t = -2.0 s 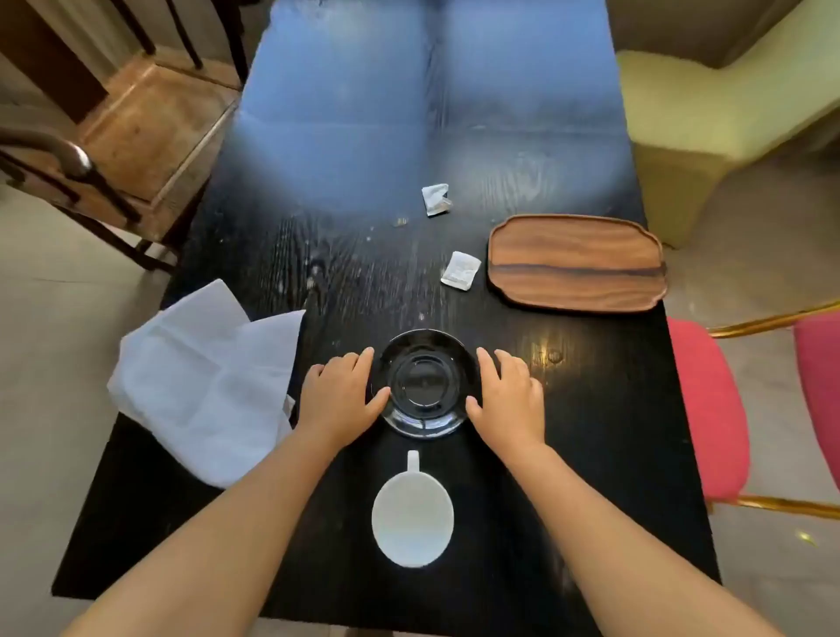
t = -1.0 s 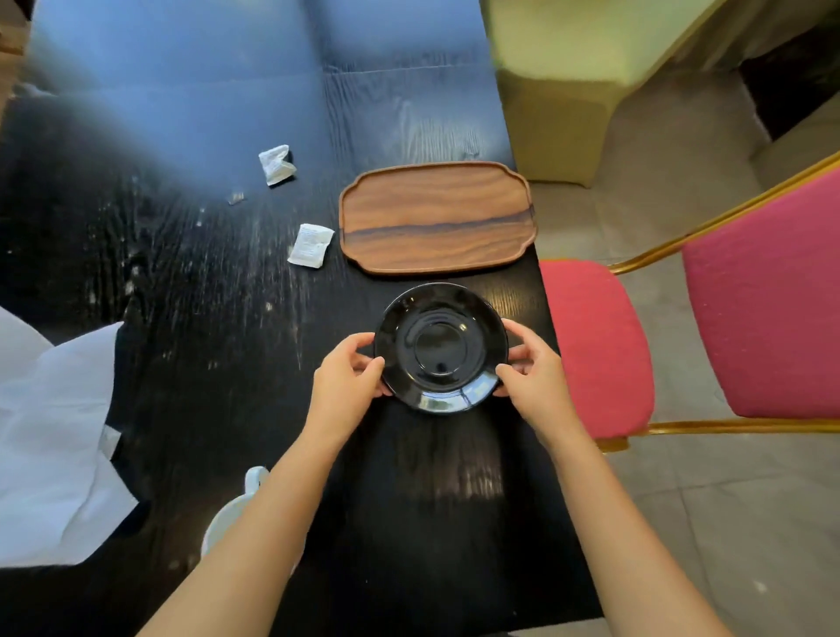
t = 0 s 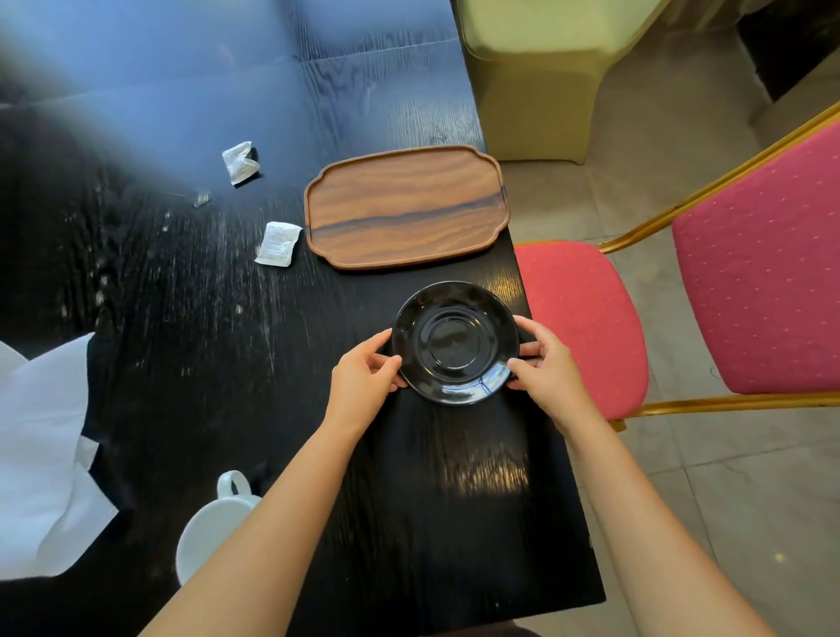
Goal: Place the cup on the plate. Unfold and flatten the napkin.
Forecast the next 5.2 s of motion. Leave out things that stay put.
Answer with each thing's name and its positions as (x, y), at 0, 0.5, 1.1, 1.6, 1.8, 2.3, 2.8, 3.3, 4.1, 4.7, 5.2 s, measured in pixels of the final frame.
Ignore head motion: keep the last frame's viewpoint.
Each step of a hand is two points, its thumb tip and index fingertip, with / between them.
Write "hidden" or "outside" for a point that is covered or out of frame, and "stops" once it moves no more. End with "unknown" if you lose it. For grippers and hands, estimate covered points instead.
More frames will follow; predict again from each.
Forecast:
white cup: (215, 536) (215, 536) (220, 555) (282, 480) (369, 400) (459, 341) (456, 338) (458, 339) stops
white cloth napkin: (46, 460) (46, 460) (46, 460) (46, 460) (46, 460) (46, 460) (46, 460) (46, 460) (46, 460) (51, 425) (67, 423)
left hand: (395, 357)/(393, 322) (276, 448)/(274, 420) (187, 553)/(182, 502) (250, 485)/(249, 449) (326, 409)/(329, 382) (420, 349)/(422, 325) (417, 347)/(417, 320) (419, 348)/(415, 319) (190, 444)/(163, 400) (20, 555)/outside outside
right hand: (510, 361)/(508, 317) (330, 441)/(332, 391) (255, 528)/(241, 477) (319, 481)/(302, 433) (404, 415)/(392, 364) (491, 356)/(479, 308) (494, 340)/(486, 307) (496, 338)/(485, 309) (268, 439)/(237, 373) (37, 559)/(7, 502) outside

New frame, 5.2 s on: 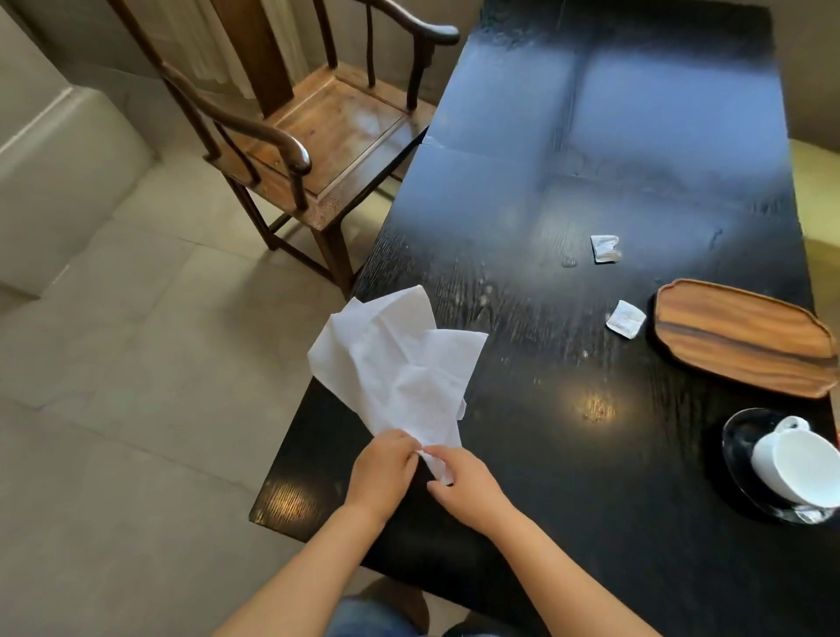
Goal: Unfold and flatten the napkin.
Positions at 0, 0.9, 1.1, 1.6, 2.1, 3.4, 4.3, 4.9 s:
white cloth napkin: (396, 370) (477, 370) (501, 389) (508, 326) (545, 236) (465, 434) stops
left hand: (414, 444)/(422, 446) (573, 356)/(588, 344) (581, 319)/(598, 314) (457, 163)/(459, 167) (370, 192)/(379, 161) (333, 541)/(347, 524) (411, 514)/(415, 466) (464, 444)/(471, 407)
right hand: (435, 474)/(419, 445) (561, 343)/(550, 321) (586, 363)/(573, 348) (717, 275)/(693, 281) (782, 244)/(767, 263) (550, 620)/(546, 608) (488, 540)/(511, 497) (471, 456)/(483, 422)

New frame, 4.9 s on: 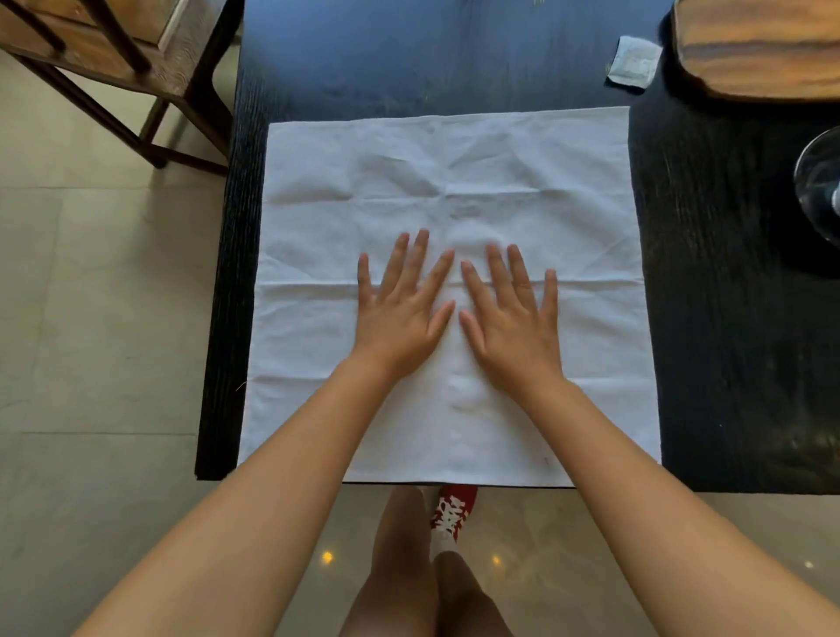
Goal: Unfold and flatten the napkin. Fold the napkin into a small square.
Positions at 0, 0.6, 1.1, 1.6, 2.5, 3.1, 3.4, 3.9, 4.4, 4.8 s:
white cloth napkin: (449, 286) (450, 291) (448, 295) (446, 288) (450, 315) (448, 335) (440, 292) (439, 282) (440, 273) (497, 332)
left hand: (450, 299)/(447, 250) (429, 204)/(425, 154) (330, 187)/(329, 139) (382, 308)/(371, 262) (330, 478)/(337, 477) (315, 358)/(325, 352) (300, 230)/(306, 228) (301, 219)/(299, 221) (311, 192)/(308, 193) (364, 244)/(361, 245)
right hand: (463, 311)/(468, 265) (453, 205)/(460, 161) (560, 169)/(566, 122) (536, 305)/(535, 265) (580, 477)/(576, 484) (605, 359)/(595, 351) (577, 216)/(571, 218) (551, 192)/(550, 197) (566, 169)/(559, 175) (627, 225)/(622, 239)

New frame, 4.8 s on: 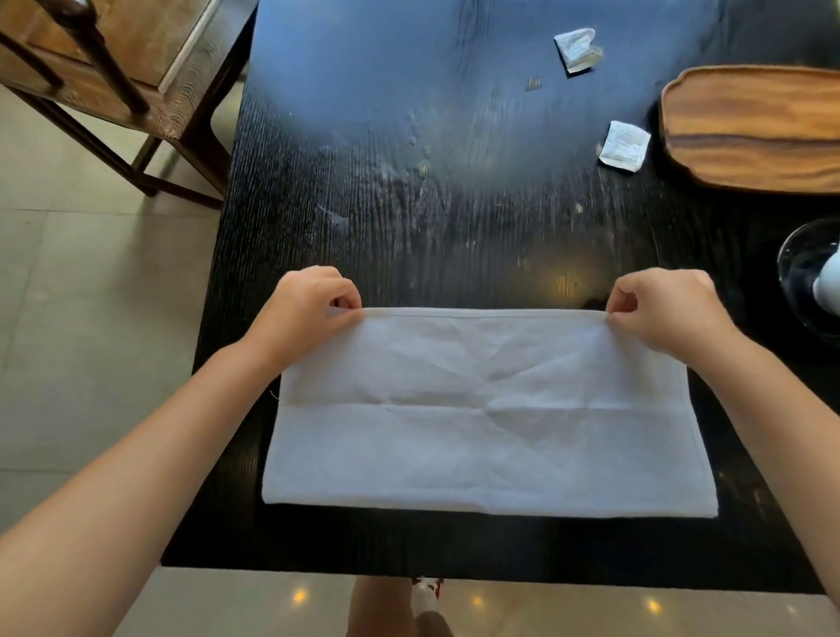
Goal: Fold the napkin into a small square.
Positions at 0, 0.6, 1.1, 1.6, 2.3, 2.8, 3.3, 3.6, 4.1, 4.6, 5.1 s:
white cloth napkin: (488, 410) (502, 421) (503, 421) (495, 418) (508, 429) (500, 424) (504, 454) (502, 457) (501, 455) (489, 492) (448, 463)
left hand: (355, 311)/(352, 313) (499, 379)/(500, 335) (378, 363)/(363, 309) (547, 457)/(536, 394) (375, 458)/(351, 396) (375, 458)/(351, 398) (382, 490)/(351, 425) (538, 515)/(524, 440) (569, 521)/(563, 451) (645, 417)/(627, 424) (444, 373)/(451, 369)
right hand: (619, 306)/(614, 320) (525, 369)/(530, 322) (632, 372)/(655, 322) (630, 374)/(653, 322) (489, 430)/(523, 363) (621, 481)/(644, 420) (632, 512)/(653, 449) (686, 548)/(731, 508) (733, 533)/(723, 520) (643, 507)/(643, 511) (441, 489)/(441, 499)

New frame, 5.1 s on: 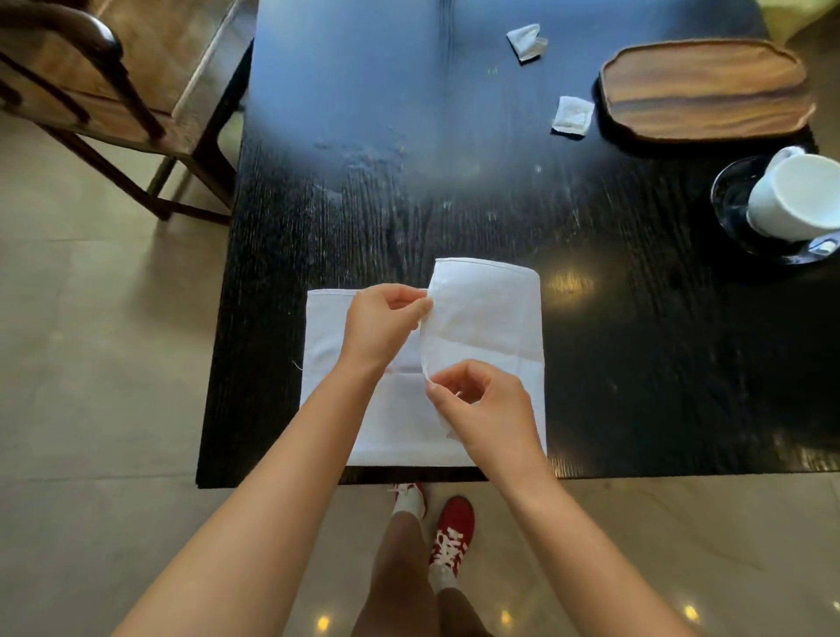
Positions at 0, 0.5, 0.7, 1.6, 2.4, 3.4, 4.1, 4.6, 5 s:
white cloth napkin: (433, 365) (394, 373) (391, 375) (469, 375) (479, 383) (477, 379) (482, 381) (484, 420) (487, 419)
left hand: (427, 301)/(433, 297) (328, 318)/(333, 316) (314, 322)/(320, 325) (375, 327)/(365, 303) (423, 315)/(416, 272) (521, 393)/(513, 341) (445, 478)/(419, 389) (384, 483)/(409, 432) (400, 446)/(406, 422)
right hand: (427, 379)/(427, 386) (311, 404)/(311, 406) (301, 407)/(300, 408) (407, 446)/(404, 385) (484, 322)/(497, 279) (545, 407)/(565, 355) (532, 468)/(536, 392) (557, 504)/(545, 439) (564, 449)/(559, 427)

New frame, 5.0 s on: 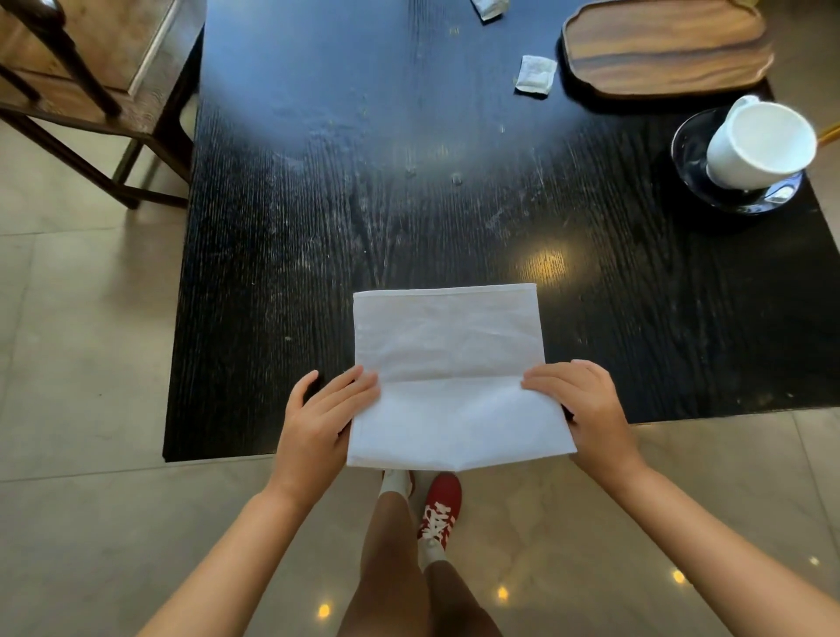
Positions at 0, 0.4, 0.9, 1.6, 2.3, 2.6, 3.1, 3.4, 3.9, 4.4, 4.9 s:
white cloth napkin: (454, 378) (446, 336) (449, 330) (451, 332) (451, 332) (447, 331) (446, 356) (450, 349) (454, 341) (456, 345) (453, 317)
left hand: (368, 408)/(374, 386) (359, 366)/(357, 372) (357, 339)/(356, 367) (437, 341)/(422, 289) (434, 342)/(417, 292) (432, 341)/(412, 291) (431, 333)/(450, 279) (443, 328)/(484, 283) (418, 391)/(428, 347) (423, 383)/(425, 361) (411, 357)/(416, 351)
right hand: (530, 403)/(525, 382) (534, 346)/(532, 356) (541, 335)/(543, 355) (534, 342)/(548, 307) (493, 329)/(505, 277) (504, 330)/(515, 278) (487, 435)/(512, 384) (521, 443)/(493, 411) (507, 423)/(498, 416) (499, 423)/(494, 408) (493, 345)/(494, 339)

